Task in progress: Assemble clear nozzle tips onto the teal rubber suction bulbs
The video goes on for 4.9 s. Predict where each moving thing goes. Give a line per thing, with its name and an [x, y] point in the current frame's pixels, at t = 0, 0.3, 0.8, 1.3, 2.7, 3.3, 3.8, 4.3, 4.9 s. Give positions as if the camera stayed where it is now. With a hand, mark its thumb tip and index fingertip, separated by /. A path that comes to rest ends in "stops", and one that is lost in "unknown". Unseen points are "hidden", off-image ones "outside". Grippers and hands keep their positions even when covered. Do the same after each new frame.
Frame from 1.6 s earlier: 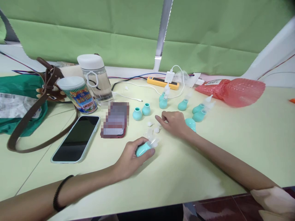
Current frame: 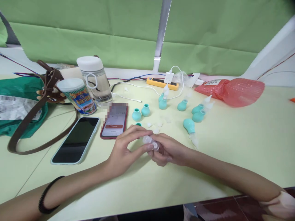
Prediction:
clear plastic nozzle barrel: [150, 143] [152, 145] [151, 148] [147, 145] [146, 147] [149, 145] [151, 144] hidden hidden
small white valve piece: [155, 145] [155, 145] [155, 146] [154, 147] [159, 138] hidden hidden hidden hidden
teal suction bulb with clear barrel: [182, 106] [182, 106] [182, 106] [182, 106] [182, 106] [182, 106] [182, 106] [181, 107] [166, 162]
left hand: [150, 147]/[155, 134] [151, 149]/[152, 138] [156, 155]/[153, 144] [153, 150]/[149, 142] [149, 142]/[141, 146] [147, 147]/[147, 142] [146, 146]/[144, 147] [148, 151]/[145, 151] [150, 168]/[154, 147]
right hand: [148, 134]/[154, 153] [150, 135]/[156, 150] [163, 157]/[156, 152] [159, 145]/[155, 151] [164, 135]/[164, 141] [156, 121]/[153, 123] [179, 99]/[185, 97] [183, 99]/[188, 96] [167, 144]/[183, 141]

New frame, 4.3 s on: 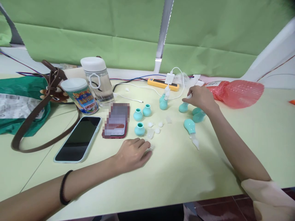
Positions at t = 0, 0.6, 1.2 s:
teal suction bulb with clear barrel: [183, 107] [172, 157] [147, 163]
left hand: [150, 150]/[147, 150] [153, 166]/[158, 145] [156, 165]/[154, 167]
right hand: [184, 100]/[189, 97] [171, 142]/[186, 139] [147, 127]/[164, 136]

